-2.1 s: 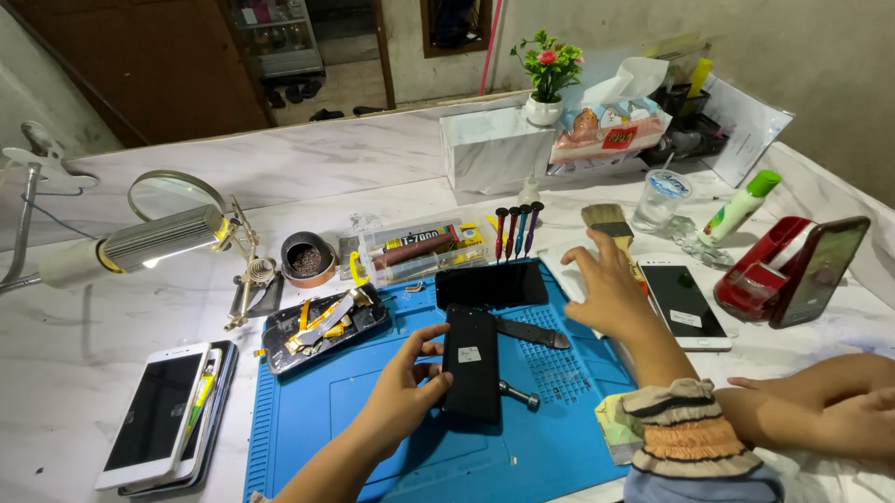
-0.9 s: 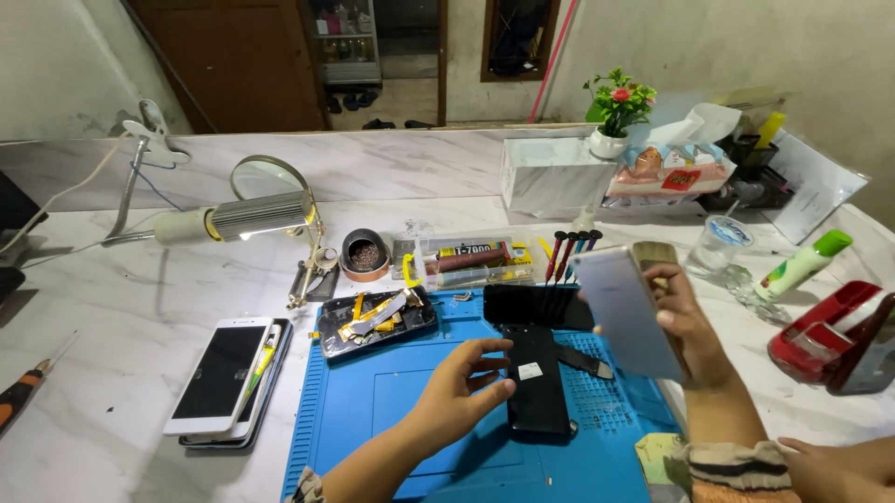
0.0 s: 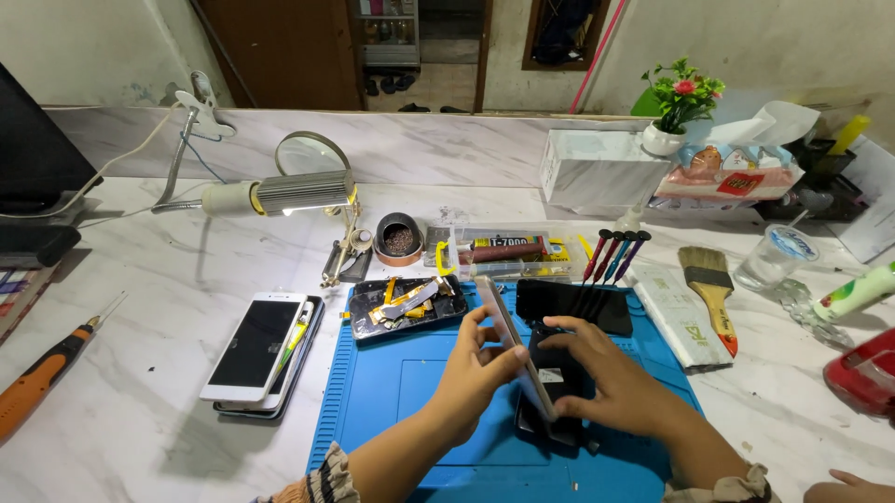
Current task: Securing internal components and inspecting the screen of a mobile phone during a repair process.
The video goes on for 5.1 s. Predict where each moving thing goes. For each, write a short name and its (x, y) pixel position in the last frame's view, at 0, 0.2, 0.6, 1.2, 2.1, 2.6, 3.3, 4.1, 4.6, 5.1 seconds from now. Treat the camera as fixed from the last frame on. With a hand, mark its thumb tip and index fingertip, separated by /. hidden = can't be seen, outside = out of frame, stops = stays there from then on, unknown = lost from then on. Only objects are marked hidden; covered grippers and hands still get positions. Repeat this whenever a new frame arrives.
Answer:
black phone with white sticker: (557, 388) (549, 401) (561, 381) (665, 292) (690, 326) stops
white-fronted gold phone: (517, 349) (501, 339) (499, 336) (488, 330) (484, 326) (501, 344) (485, 321) (480, 312) (480, 312) (488, 314)
rose-gold phone back cover: (513, 349) (496, 339) (493, 336) (483, 330) (482, 327) (500, 344) (482, 323) stops
black-handled pry tool: (624, 368) (624, 368) (624, 368) (624, 368) (582, 374) (592, 311) (567, 337) (565, 339) (571, 341) (576, 337)
left hand: (522, 348)/(501, 309) (510, 335)/(485, 299) (501, 338)/(492, 296) (477, 314)/(481, 305) (485, 315)/(477, 294) (514, 349)/(481, 293) (484, 308)/(472, 292) (474, 304)/(463, 278) (478, 309)/(463, 287) (483, 310)/(472, 281)
right hand: (550, 406)/(536, 346) (544, 472)/(511, 373) (547, 446)/(524, 411) (620, 340)/(637, 298) (607, 390)/(579, 363) (578, 310)/(570, 296) (540, 337)/(534, 328) (536, 335)/(529, 324) (536, 337)/(531, 336) (534, 337)/(524, 336)

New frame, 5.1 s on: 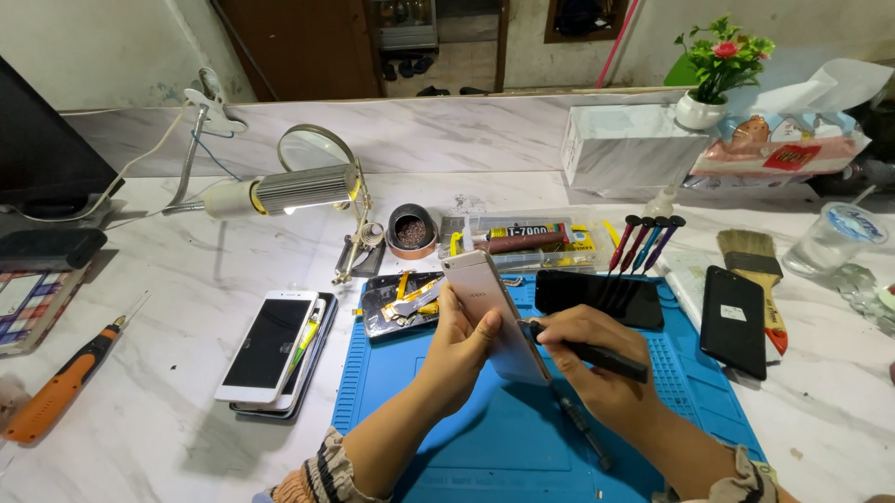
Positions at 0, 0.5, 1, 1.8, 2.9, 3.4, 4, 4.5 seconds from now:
white-fronted gold phone: (498, 317) (498, 318) (508, 329) (512, 340) (552, 344) (507, 332) (501, 329) (503, 323)
rose-gold phone back cover: (494, 317) (494, 318) (505, 329) (508, 340) (549, 347) (503, 332) (497, 329) (492, 326)
black-handled pry tool: (590, 352) (582, 365) (594, 338) (596, 332) (654, 325) (626, 314) (591, 335) (564, 369)
left hand: (494, 311)/(484, 279) (495, 311)/(482, 294) (506, 323)/(492, 288) (551, 374)/(490, 282) (561, 412)/(531, 313) (546, 370)/(487, 281) (538, 361)/(485, 285) (535, 354)/(487, 288)
right hand: (548, 343)/(538, 341) (549, 354)/(536, 344) (554, 327)/(545, 324) (561, 324)/(549, 319) (612, 299)/(606, 297) (598, 302)/(590, 294) (554, 324)/(548, 319) (528, 355)/(523, 341)

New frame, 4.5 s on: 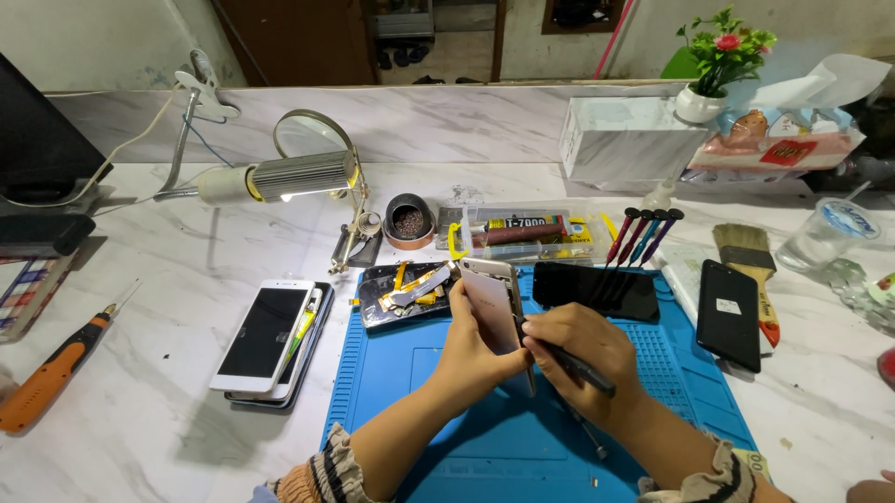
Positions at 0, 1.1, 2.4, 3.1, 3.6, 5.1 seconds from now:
white-fronted gold phone: (503, 313) (480, 304) (479, 302) (533, 294) (555, 287) (558, 306)
rose-gold phone back cover: (492, 316) (468, 305) (459, 305) (473, 309) (490, 301) (506, 319)
black-handled pry tool: (568, 358) (578, 346) (555, 332) (594, 305) (616, 298) (608, 302)
left hand: (536, 343)/(487, 277) (502, 310)/(465, 284) (492, 306)/(456, 284) (478, 323)/(490, 300) (481, 288)/(494, 281) (497, 304)/(511, 301)
right hand: (530, 344)/(525, 330) (541, 336)/(534, 331) (515, 337)/(514, 344) (568, 289)/(547, 288) (592, 278)/(571, 269) (593, 280)/(576, 286)

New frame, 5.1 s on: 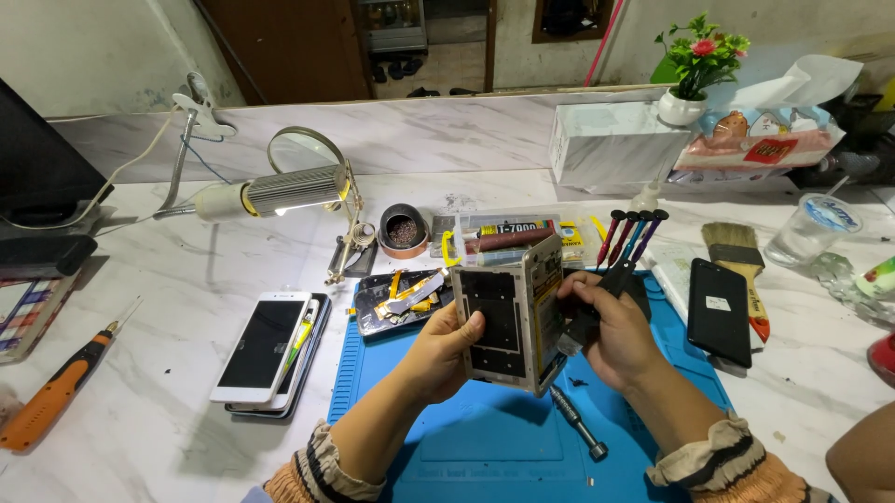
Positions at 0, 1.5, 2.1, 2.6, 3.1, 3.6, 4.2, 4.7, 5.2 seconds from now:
white-fronted gold phone: (547, 310) (543, 349) (549, 366) (651, 321) (604, 314) (599, 326) (579, 337) (511, 328) (471, 311)
rose-gold phone back cover: (495, 326) (504, 352) (506, 366) (442, 302) (516, 366) (510, 380) (501, 399) stops
black-handled pry tool: (596, 305) (579, 313) (571, 321) hidden hidden hidden (597, 283) (579, 313) (574, 345)
left hand: (485, 311)/(499, 307) (499, 337)/(514, 337) (493, 354)/(524, 351) (438, 283)/(448, 277) (505, 371)/(518, 308) (501, 339)/(487, 322) (497, 334)/(489, 326) (509, 328)/(511, 315) (485, 308)/(473, 288)
right hand: (580, 284)/(564, 291) (546, 306)/(534, 308) (539, 323)/(530, 326) (643, 261)/(633, 302) (591, 282)/(586, 304) (581, 290)/(581, 311) (563, 294)/(563, 322) (550, 293)/(534, 306) (568, 360)/(583, 344)

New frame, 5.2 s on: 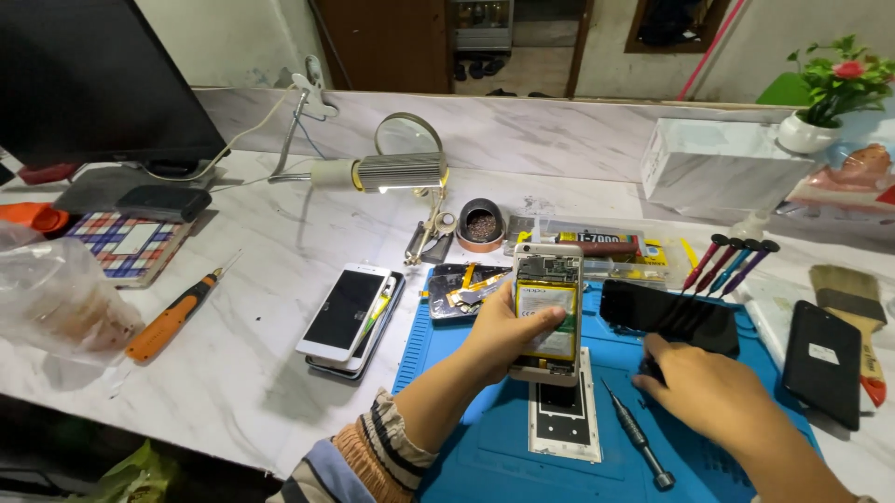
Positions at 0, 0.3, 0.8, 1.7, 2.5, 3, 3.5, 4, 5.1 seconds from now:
white-fronted gold phone: (547, 313) (527, 289) (531, 289) (538, 297) (535, 297) (528, 290) (525, 293) (527, 296) (538, 308)
black-handled pry tool: (652, 366) (651, 373) (743, 391) stops
gray metal precision screwdriver: (638, 437) (638, 437) (641, 419) (625, 322) (600, 340) (594, 349) (594, 361) (590, 367) (572, 363)
left hand: (563, 312)/(551, 291) (541, 285)/(526, 266) (551, 303)/(524, 272) (553, 304)/(540, 276) (524, 282)/(530, 273) (506, 274)/(540, 271) (481, 262)/(553, 262) (487, 265)/(559, 272) (525, 300)/(558, 279)
right hand: (637, 381)/(655, 368) (633, 383)/(646, 368) (633, 429)/(640, 409) (630, 335)/(613, 307) (607, 352)/(585, 329) (599, 361)/(581, 338) (588, 373)/(572, 347) (589, 380)/(572, 348) (574, 371)/(590, 381)

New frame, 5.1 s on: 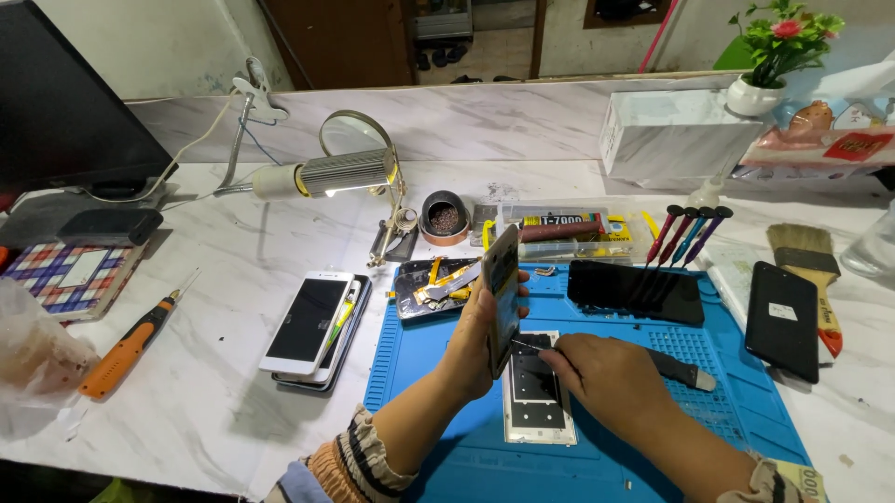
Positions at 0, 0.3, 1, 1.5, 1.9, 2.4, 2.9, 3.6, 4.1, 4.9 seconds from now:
right hand: (546, 357)/(563, 365) (570, 356)/(559, 356) (546, 380)/(550, 315) (556, 357)/(555, 300) (554, 355)/(549, 305) (536, 384)/(556, 301) (550, 364)/(550, 299) (553, 358)/(546, 307) stops

